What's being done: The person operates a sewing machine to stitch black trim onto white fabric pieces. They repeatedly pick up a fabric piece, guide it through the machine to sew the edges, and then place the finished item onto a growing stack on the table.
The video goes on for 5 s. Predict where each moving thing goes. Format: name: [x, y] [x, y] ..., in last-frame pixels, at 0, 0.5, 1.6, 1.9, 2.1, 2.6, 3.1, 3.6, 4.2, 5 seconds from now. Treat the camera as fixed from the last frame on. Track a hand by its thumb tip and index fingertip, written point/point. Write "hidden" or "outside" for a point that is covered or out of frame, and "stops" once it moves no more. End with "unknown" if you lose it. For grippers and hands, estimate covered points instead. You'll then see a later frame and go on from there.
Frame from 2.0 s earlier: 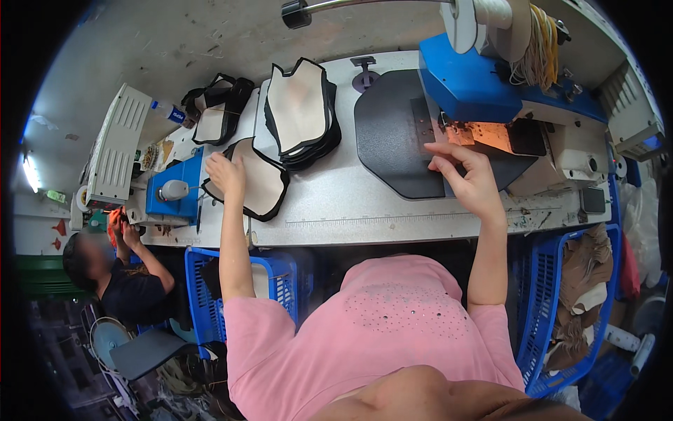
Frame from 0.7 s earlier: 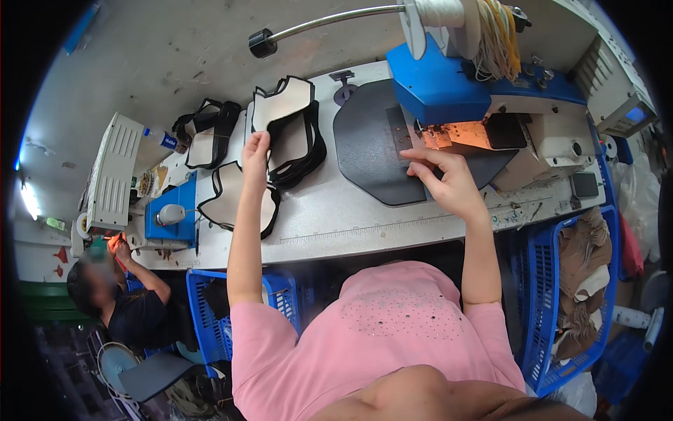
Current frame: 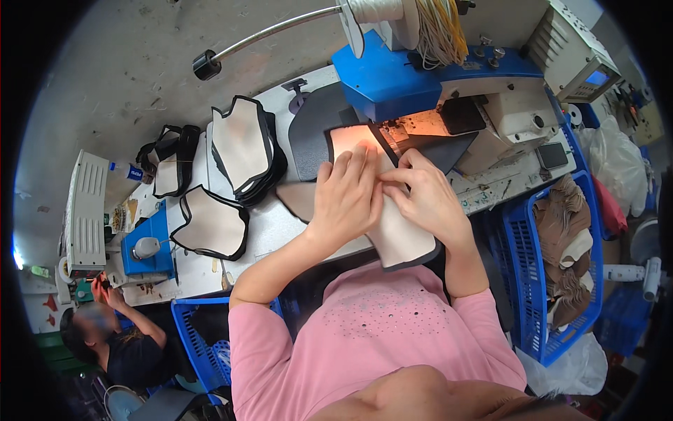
white fabric piece with black trim: [368, 195] [378, 197] [364, 180] [356, 161] [351, 147] [333, 117] [315, 108] [325, 160] [334, 153] [327, 156]
left hand: [373, 183]/[371, 152] [379, 189]/[380, 161] [394, 177]/[376, 145] [386, 170]/[368, 139] [378, 164]/[367, 140] [363, 149]/[369, 133] [355, 136]/[365, 126] [363, 151]/[365, 140] [362, 161]/[368, 141] [348, 138]/[360, 121]
right hand: [391, 185]/[387, 172] [394, 159]/[390, 140] [397, 146]/[395, 137] [394, 145]/[392, 134] [395, 144]/[393, 133] [396, 144]/[394, 136] [406, 150]/[401, 143] [402, 151]/[400, 148] [398, 150]/[399, 139] [403, 151]/[399, 145]

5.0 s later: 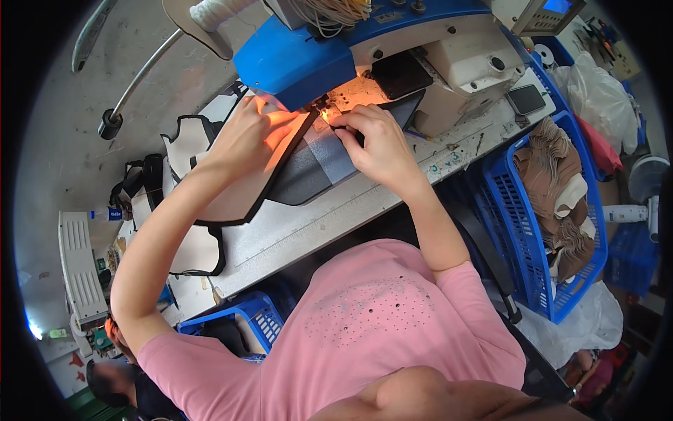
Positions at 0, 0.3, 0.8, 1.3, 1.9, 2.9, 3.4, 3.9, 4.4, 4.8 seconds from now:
white fabric piece with black trim: [250, 163] [274, 188] [302, 176] [278, 149] [247, 118] [292, 195] [288, 195] [288, 202] [133, 245] [195, 241]
left hand: [285, 132]/[295, 111] [296, 146]/[300, 123] [311, 149]/[295, 124] [287, 113]/[281, 107] [226, 89]/[223, 91] [275, 207]/[266, 166] [257, 190]/[258, 164] [263, 198]/[265, 169] [155, 277]/[138, 261] [229, 253]/[225, 238]
right hand: [342, 131]/[338, 125] [340, 131]/[338, 124] [333, 143]/[333, 124] [324, 141]/[321, 127] [326, 133]/[319, 118] [301, 175]/[304, 168] [313, 161]/[311, 154] [307, 169]/[304, 162] [311, 149]/[307, 150] [321, 147]/[314, 147]

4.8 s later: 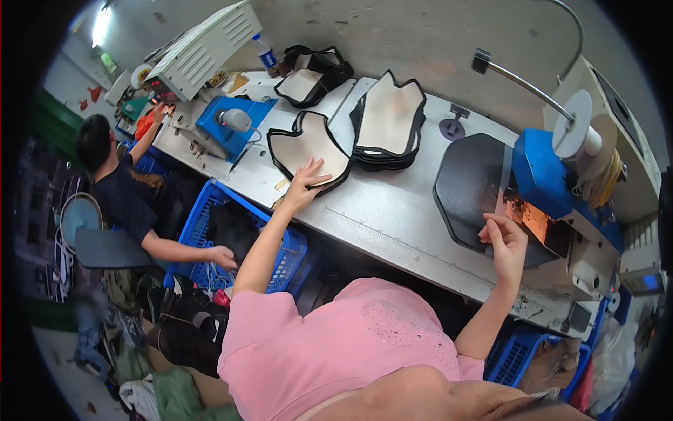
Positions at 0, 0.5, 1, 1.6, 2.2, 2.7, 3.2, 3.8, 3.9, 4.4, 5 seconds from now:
white fabric piece with black trim: [389, 114] [389, 112] [390, 114] [391, 114] [388, 115] [452, 200] [457, 237] [471, 242] [470, 242] [471, 241] [472, 230]
left hand: [320, 190]/[331, 179] [392, 157]/[396, 143] [398, 157]/[407, 145] [401, 154]/[405, 147] [406, 110]/[405, 113] [492, 246]/[492, 240] [488, 240]/[492, 213] [476, 232]/[485, 212] [478, 233]/[485, 213] [479, 225]/[489, 207] [487, 227]/[483, 209]
right hand: [489, 221]/[483, 216] [496, 219]/[491, 214] [496, 214]/[491, 208] [498, 209]/[492, 202] [508, 205]/[504, 194] [499, 213]/[500, 195] [499, 235]/[501, 218] [496, 232]/[507, 218] [495, 229]/[506, 216] [501, 221]/[506, 207] [505, 218]/[509, 208]

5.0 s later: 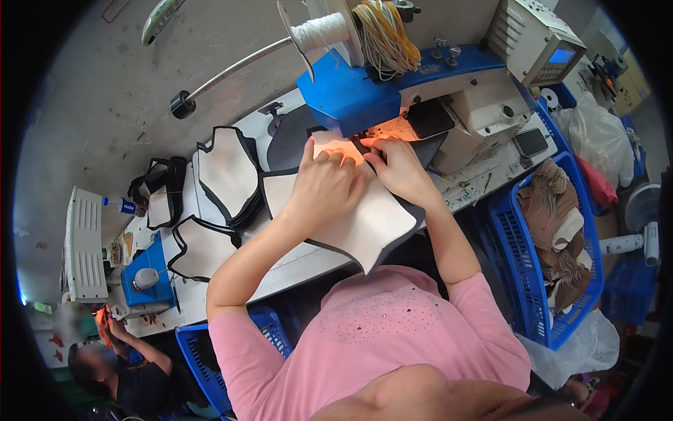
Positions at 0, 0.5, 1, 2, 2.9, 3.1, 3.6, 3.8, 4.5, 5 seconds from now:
white fabric piece with black trim: [342, 200] [323, 177] [298, 142] [278, 180] [283, 172] [281, 171] [317, 203] [331, 203] [316, 166] [290, 138]
left hand: [359, 179]/[343, 167] [359, 179]/[338, 154] [344, 170]/[344, 151] [337, 167]/[337, 150] [329, 163]/[344, 148] [323, 154]/[344, 144] [334, 165]/[339, 145] [336, 171]/[336, 150] [326, 140]/[323, 131] [279, 115]/[269, 95]
right hand: [369, 155]/[366, 142] [369, 155]/[367, 144] [370, 155]/[367, 145] [379, 159]/[377, 154] [375, 160]/[374, 156] [378, 161]/[376, 156] [378, 162]/[376, 158] [374, 167]/[373, 159] [358, 164]/[357, 151] [358, 164]/[354, 150]

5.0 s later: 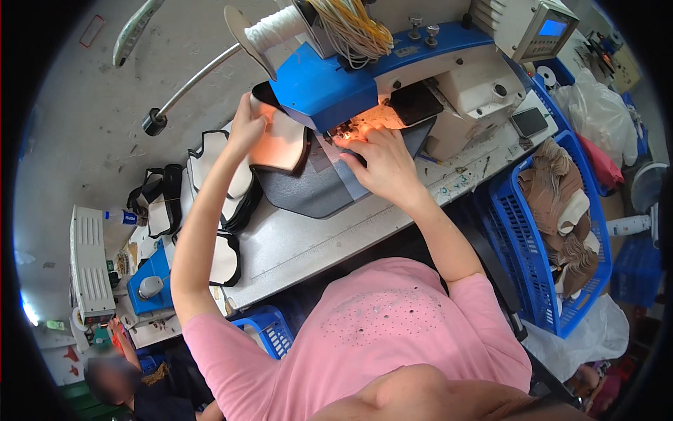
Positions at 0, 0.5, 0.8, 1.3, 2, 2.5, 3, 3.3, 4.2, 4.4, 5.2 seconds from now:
white fabric piece with black trim: [277, 137] [229, 201] [287, 228] [322, 217] [327, 220] [331, 223] [300, 244] [155, 253] [196, 257] stops
white fabric piece with black trim: [213, 163] [213, 163] [213, 163] [213, 163] [213, 163] [213, 163] [213, 163] [213, 163] [209, 175] [209, 175] [261, 198]
left hand: [262, 115]/[252, 96] [218, 190]/[223, 175] [244, 216]/[243, 187] [297, 214]/[287, 180] [311, 203]/[308, 198] [316, 204]/[315, 201] [267, 238]/[266, 244] [175, 278]/[169, 267] [251, 196]/[247, 191] [250, 194]/[246, 191] [330, 230]/[335, 223]
right hand: [343, 158]/[339, 144] [338, 172]/[337, 149] [310, 200]/[305, 173] [319, 203]/[321, 172] [325, 205]/[325, 198] [330, 203]/[331, 198] [326, 187]/[319, 180] [341, 167]/[334, 161] [345, 170]/[338, 166] [344, 171]/[337, 166] [331, 182]/[323, 172]

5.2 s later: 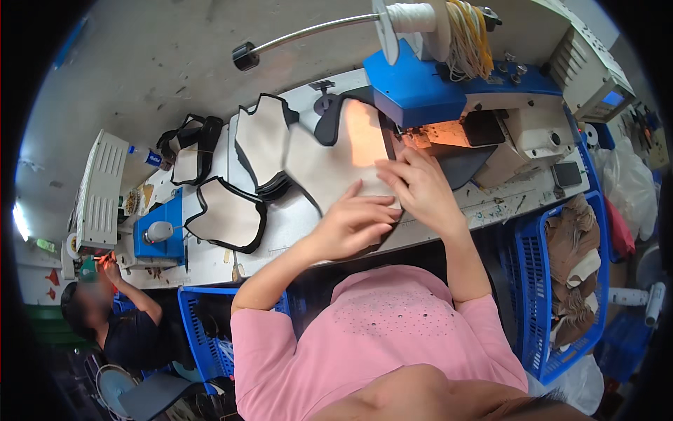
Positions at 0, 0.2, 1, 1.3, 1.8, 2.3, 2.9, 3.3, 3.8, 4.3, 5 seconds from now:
white fabric piece with black trim: [342, 168] [371, 187] [395, 200] [396, 200] [385, 195] [383, 179] [366, 140] [352, 110] [335, 131] [355, 176] [340, 145]
left hand: [377, 221]/[383, 216] [384, 188]/[389, 169] [411, 189]/[405, 161] [415, 178]/[404, 158] [408, 171]/[399, 160] [405, 176]/[395, 148] [388, 164]/[390, 144] [379, 146]/[392, 136] [375, 146]/[387, 135] [393, 162]/[396, 149] [363, 136]/[390, 132]
right hand: [390, 176]/[385, 164] [409, 188]/[396, 178] [418, 165]/[412, 144] [418, 159]/[412, 138] [419, 153]/[417, 137] [422, 155]/[421, 144] stops

